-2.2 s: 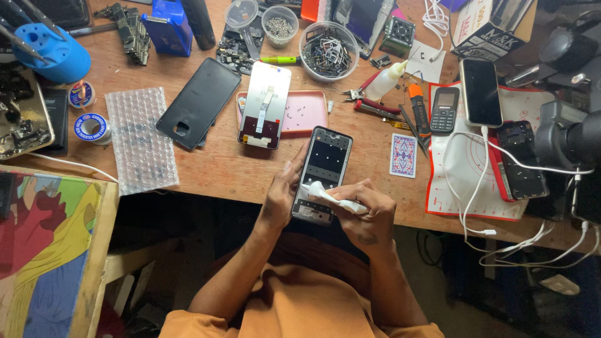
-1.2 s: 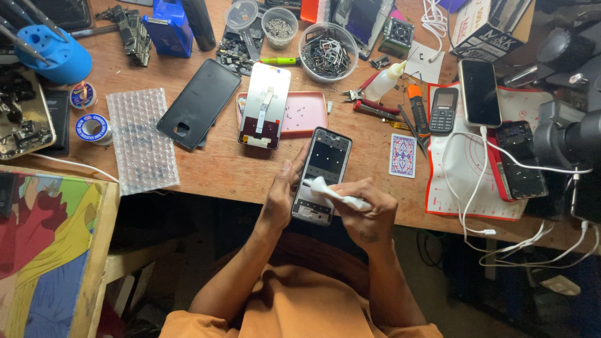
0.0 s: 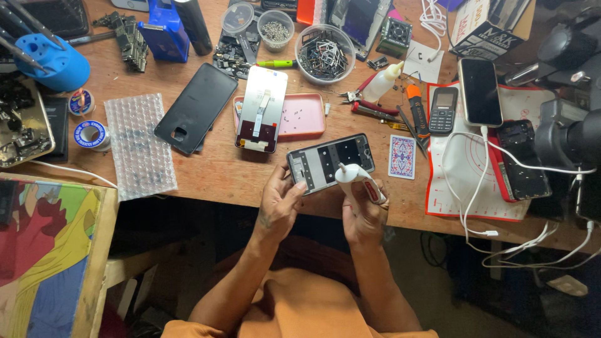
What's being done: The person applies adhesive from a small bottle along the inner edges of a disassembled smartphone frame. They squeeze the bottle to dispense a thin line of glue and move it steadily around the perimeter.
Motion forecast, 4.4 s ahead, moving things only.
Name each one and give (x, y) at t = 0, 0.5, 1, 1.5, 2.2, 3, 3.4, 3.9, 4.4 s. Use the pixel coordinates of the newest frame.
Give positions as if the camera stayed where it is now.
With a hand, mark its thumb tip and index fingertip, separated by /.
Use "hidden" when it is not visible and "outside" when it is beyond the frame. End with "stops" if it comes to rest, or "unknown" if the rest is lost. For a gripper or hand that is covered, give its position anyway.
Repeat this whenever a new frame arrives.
white glue tube: (362, 181) (351, 196) (328, 186) (321, 183) (320, 183) (319, 182) (319, 183) (322, 182) (324, 183)
left hand: (303, 184)/(299, 156) (299, 186)/(293, 154) (301, 186)/(294, 156) (292, 180)/(296, 154) stops
right hand: (360, 184)/(366, 187) (339, 199)/(352, 199) (322, 187)/(331, 184) (319, 185)/(324, 180) stops

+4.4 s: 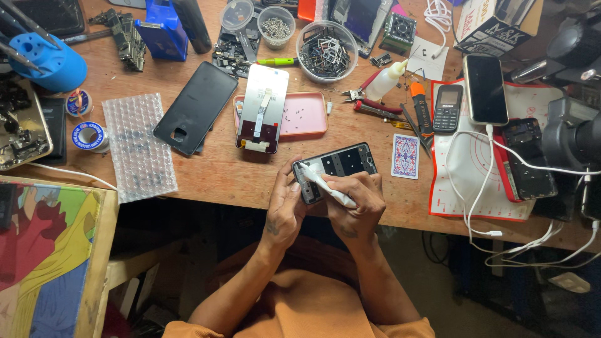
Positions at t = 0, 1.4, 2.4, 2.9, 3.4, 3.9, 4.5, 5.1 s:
white glue tube: (328, 185) (332, 186) (336, 185) (336, 185) (336, 185) (342, 185) stops
right hand: (326, 187)/(330, 185) (330, 187)/(332, 183) (334, 187)/(337, 183) (333, 187)/(336, 182) (331, 187)/(334, 182) (338, 184)/(339, 177) stops

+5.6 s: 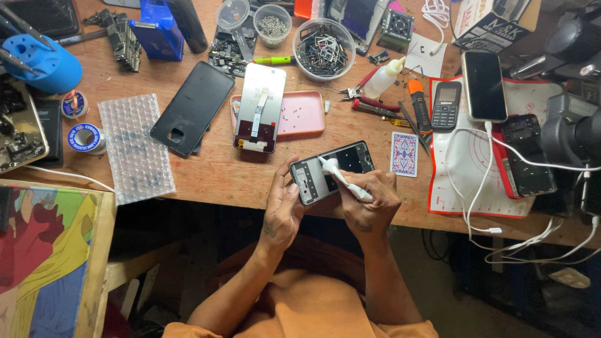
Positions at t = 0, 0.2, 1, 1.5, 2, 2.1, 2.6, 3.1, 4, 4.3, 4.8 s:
disassembled smartphone frame: (332, 173) (332, 173) (329, 174) (333, 175) (329, 174) (329, 174) (328, 168) (319, 178) stops
white glue tube: (346, 181) (347, 181) (379, 175) (389, 174) (390, 177) (388, 177) (389, 179) (355, 185) (318, 177) stops
left hand: (295, 184)/(298, 156) (295, 184)/(298, 156) (286, 178)/(292, 156) (284, 171)/(293, 153) (286, 176)/(296, 156) (286, 177)/(295, 157) (309, 186)/(293, 149) (292, 165)/(292, 143) (289, 166)/(293, 144) stops
right hand: (338, 178)/(344, 178) (338, 177)/(344, 177) (367, 172)/(382, 178) (374, 171)/(390, 178) (373, 176)/(393, 180) (373, 176)/(391, 180) (373, 179)/(393, 182) (344, 185)/(357, 184) (312, 177)/(319, 177) stops

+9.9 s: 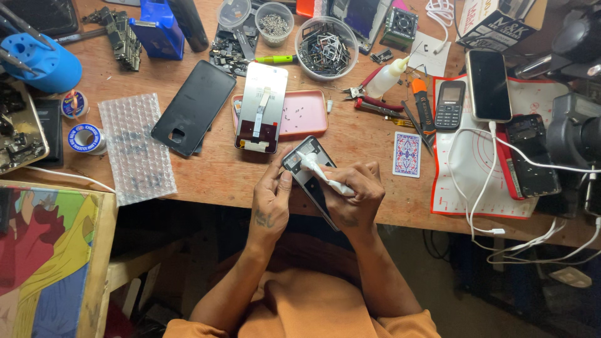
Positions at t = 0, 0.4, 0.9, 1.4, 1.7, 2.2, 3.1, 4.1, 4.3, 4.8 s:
white glue tube: (326, 177) (330, 172) (328, 172) (332, 169) (329, 172) (332, 169) (336, 167) stops
right hand: (318, 174)/(321, 172) (324, 170)/(328, 170) (323, 172)/(326, 171) (325, 167)/(330, 170) (322, 172)/(327, 172) (327, 170)/(329, 170) (330, 165)/(340, 174) stops

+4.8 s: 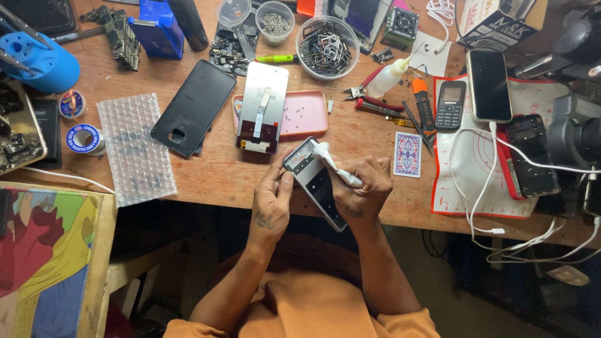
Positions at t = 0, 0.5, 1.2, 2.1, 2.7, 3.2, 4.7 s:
white glue tube: (336, 165) (336, 165) (337, 168) (393, 169) (361, 175) (344, 167) (345, 167)
left hand: (291, 172)/(295, 148) (292, 172)/(295, 148) (293, 172)/(296, 149) (310, 182)/(302, 158) (305, 164)/(313, 152) (308, 167)/(313, 151) (310, 170)/(314, 152)
right hand: (327, 163)/(336, 172) (327, 162)/(339, 174) (328, 164)/(339, 176) (393, 174)/(407, 190) (349, 173)/(361, 175) (336, 167)/(345, 166) (340, 167)/(345, 166)

